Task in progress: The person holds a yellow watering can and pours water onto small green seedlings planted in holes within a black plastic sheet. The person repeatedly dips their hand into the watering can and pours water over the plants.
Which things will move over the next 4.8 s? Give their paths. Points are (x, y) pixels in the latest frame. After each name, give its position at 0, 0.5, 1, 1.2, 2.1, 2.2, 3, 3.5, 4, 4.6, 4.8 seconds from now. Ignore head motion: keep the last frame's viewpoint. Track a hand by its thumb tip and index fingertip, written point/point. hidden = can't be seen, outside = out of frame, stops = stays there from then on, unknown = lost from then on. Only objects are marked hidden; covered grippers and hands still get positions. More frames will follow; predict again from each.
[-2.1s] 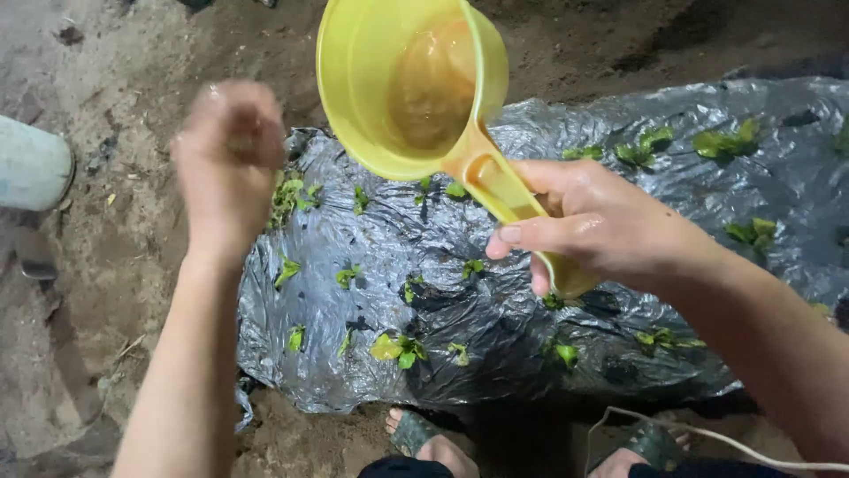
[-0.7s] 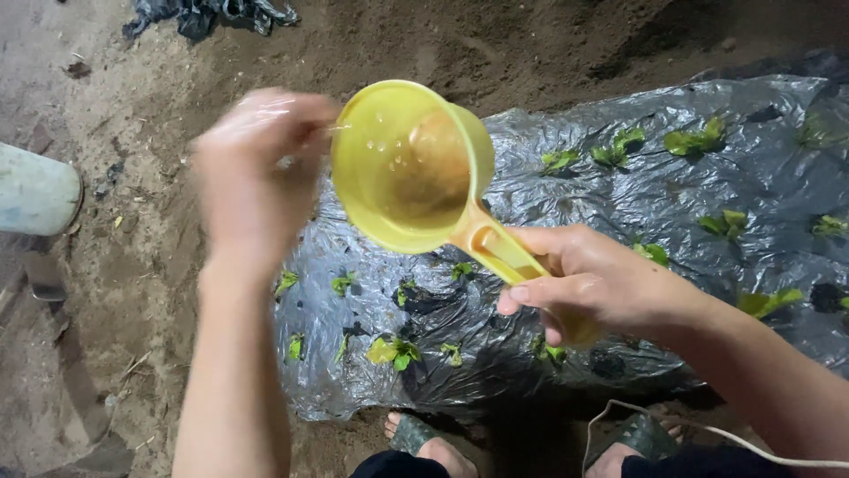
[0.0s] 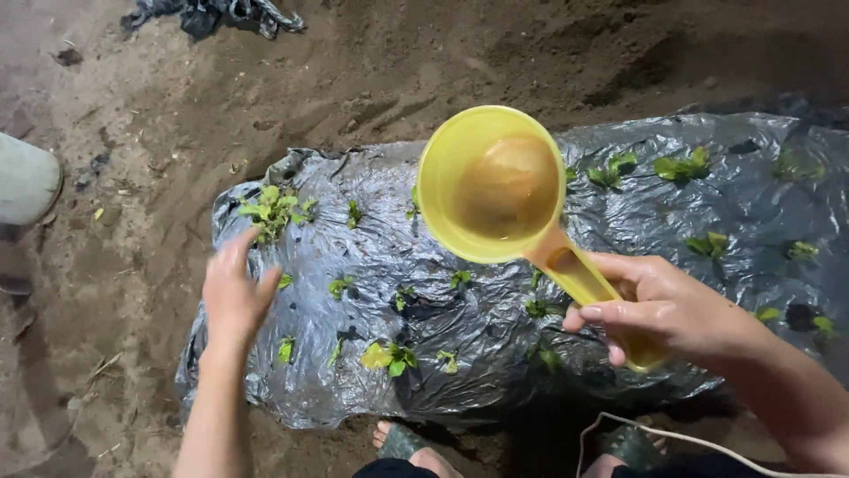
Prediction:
yellow plastic water dipper: (507, 206) (483, 211) (540, 191) (592, 168) (539, 212) (538, 214) (508, 151) (487, 191) (469, 185) (480, 190) (481, 187)
left hand: (285, 274)/(265, 237) (485, 209)/(483, 211) (323, 176)/(334, 146) (287, 208)/(287, 199) (525, 205)/(536, 202) (510, 166)/(532, 163) (456, 169)/(465, 137) (487, 182)/(424, 148) (465, 171)/(408, 149) (475, 175)/(418, 148) (476, 175)/(421, 144)
right hand: (584, 313)/(548, 269) (550, 313)/(518, 279) (598, 304)/(559, 256) (638, 282)/(608, 242) (578, 312)/(551, 263) (578, 313)/(553, 259) (539, 281)/(521, 247) (491, 184)/(489, 173) (499, 131)/(481, 137) (475, 181)/(490, 176) (475, 198)/(501, 201)

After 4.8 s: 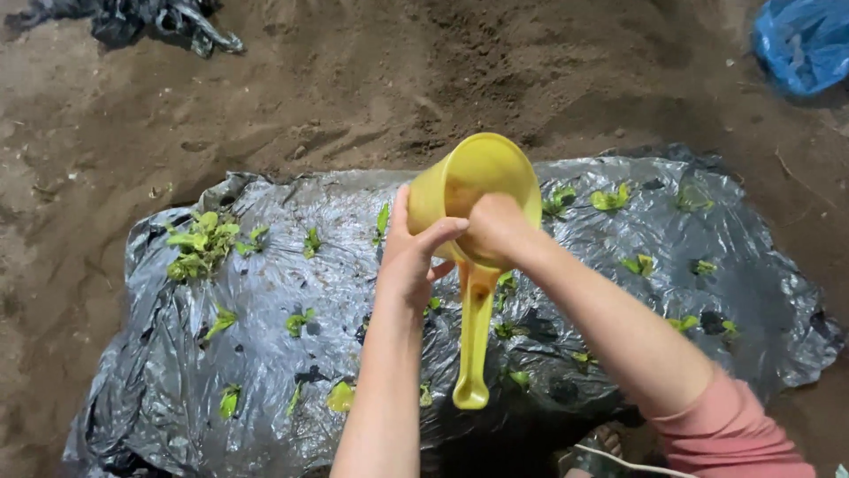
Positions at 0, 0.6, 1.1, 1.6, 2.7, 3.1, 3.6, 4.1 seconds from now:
yellow plastic water dipper: (475, 228) (470, 242) (482, 235) (386, 226) (495, 232) (509, 243) (554, 243) (570, 263)
left hand: (481, 218)/(406, 185) (479, 229)/(401, 192) (485, 230)/(415, 188) (377, 222)/(313, 196) (494, 225)/(423, 182) (515, 232)/(443, 186) (563, 231)/(484, 183) (575, 257)/(507, 208)
right hand: (448, 238)/(470, 240) (555, 215)/(547, 193) (445, 250)/(460, 241) (478, 184)/(467, 168) (558, 160)/(550, 150) (675, 179)/(630, 179) (647, 240)/(640, 179) (637, 190)/(606, 174)

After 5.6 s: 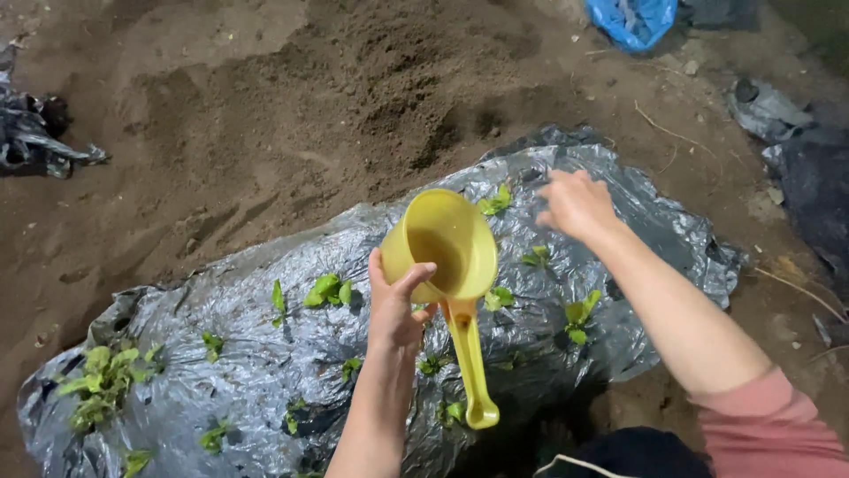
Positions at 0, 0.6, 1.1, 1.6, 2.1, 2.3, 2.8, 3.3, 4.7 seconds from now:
yellow plastic water dipper: (446, 271) (458, 277) (448, 275) (469, 274) (461, 267) (455, 268) (484, 280) (465, 287) (461, 292)
left hand: (443, 259)/(376, 243) (457, 264)/(392, 244) (445, 262)/(379, 246) (469, 261)/(400, 236) (458, 258)/(391, 237) (453, 258)/(387, 238) (484, 271)/(416, 239) (466, 276)/(400, 242) (461, 282)/(396, 244)
right hand: (524, 206)/(520, 177) (454, 285)/(462, 283) (528, 214)/(521, 198) (434, 250)/(438, 247) (519, 196)/(518, 180) (561, 201)/(557, 173) (473, 279)/(471, 274) (536, 243)/(529, 227) (451, 282)/(454, 275)

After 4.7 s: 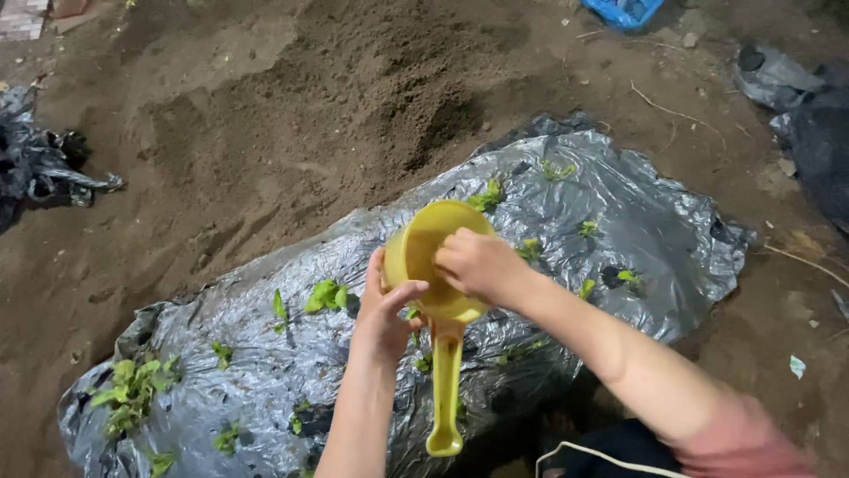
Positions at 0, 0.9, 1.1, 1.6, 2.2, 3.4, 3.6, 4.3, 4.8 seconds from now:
yellow plastic water dipper: (442, 289) (339, 270) (315, 257) (275, 248) (249, 282) (264, 362) (310, 332) (432, 291) (520, 268)
left hand: (436, 281)/(380, 247) (313, 285)/(281, 266) (295, 279)/(268, 260) (288, 257)/(285, 253) (229, 300)/(218, 258) (189, 375)/(197, 362) (163, 448)/(177, 442) (443, 296)/(435, 299) (316, 358)/(339, 342)
right hand: (440, 279)/(443, 272) (403, 305)/(393, 318) (379, 295)/(348, 322) (349, 329)/(341, 314) (333, 347)/(306, 322) (356, 402)/(320, 376) (398, 377)/(360, 346) (503, 356)/(472, 311) (580, 347)/(551, 301)

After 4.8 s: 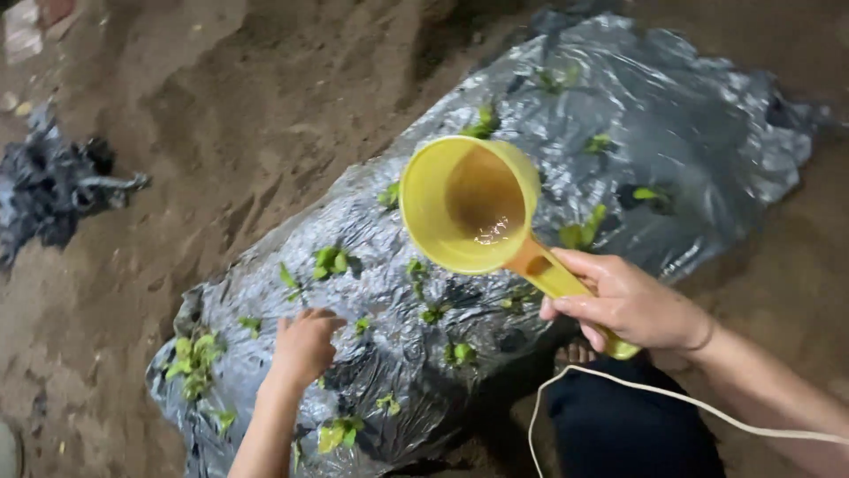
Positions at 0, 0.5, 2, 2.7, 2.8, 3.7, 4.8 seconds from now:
yellow plastic water dipper: (486, 223) (497, 228) (557, 213) (581, 145) (567, 148) (415, 196) (414, 230)
left hand: (318, 331)/(340, 312) (465, 226)/(476, 213) (537, 190)/(554, 186) (343, 165)/(363, 145) (357, 200)/(374, 156) (391, 181)/(338, 170) (397, 200)/(348, 185)
right hand: (554, 303)/(527, 253) (568, 313)/(550, 254) (618, 306)/(595, 250) (646, 252)/(627, 193) (635, 255)/(614, 198) (419, 183)/(416, 175) (419, 218)/(427, 216)

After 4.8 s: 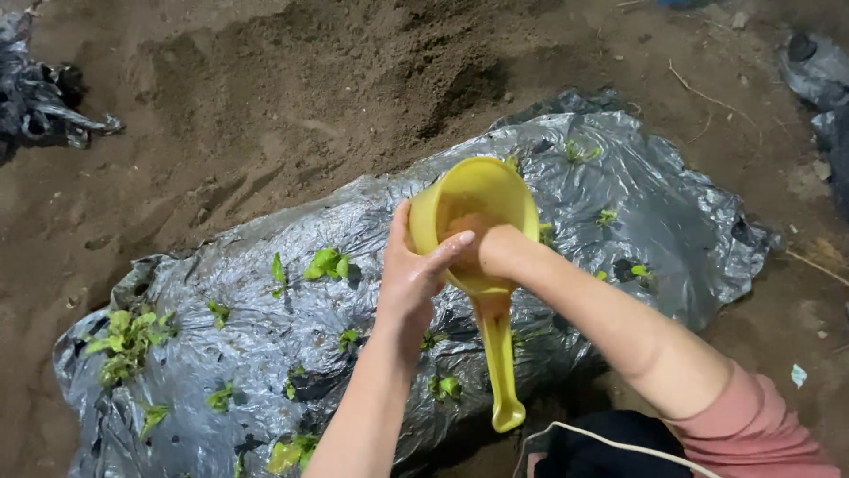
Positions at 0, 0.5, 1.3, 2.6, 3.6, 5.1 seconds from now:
yellow plastic water dipper: (478, 255) (467, 258) (435, 259) (423, 257) (361, 246) (376, 262)
left hand: (488, 223)/(407, 192) (467, 238)/(398, 209) (424, 244)/(361, 216) (404, 249)/(361, 204) (338, 238)/(281, 215) (358, 244)/(302, 217)
right hand: (452, 243)/(457, 242) (667, 160)/(664, 141) (523, 194)/(502, 181) (666, 169)/(670, 156) (545, 125)/(537, 106) (414, 229)/(412, 217)

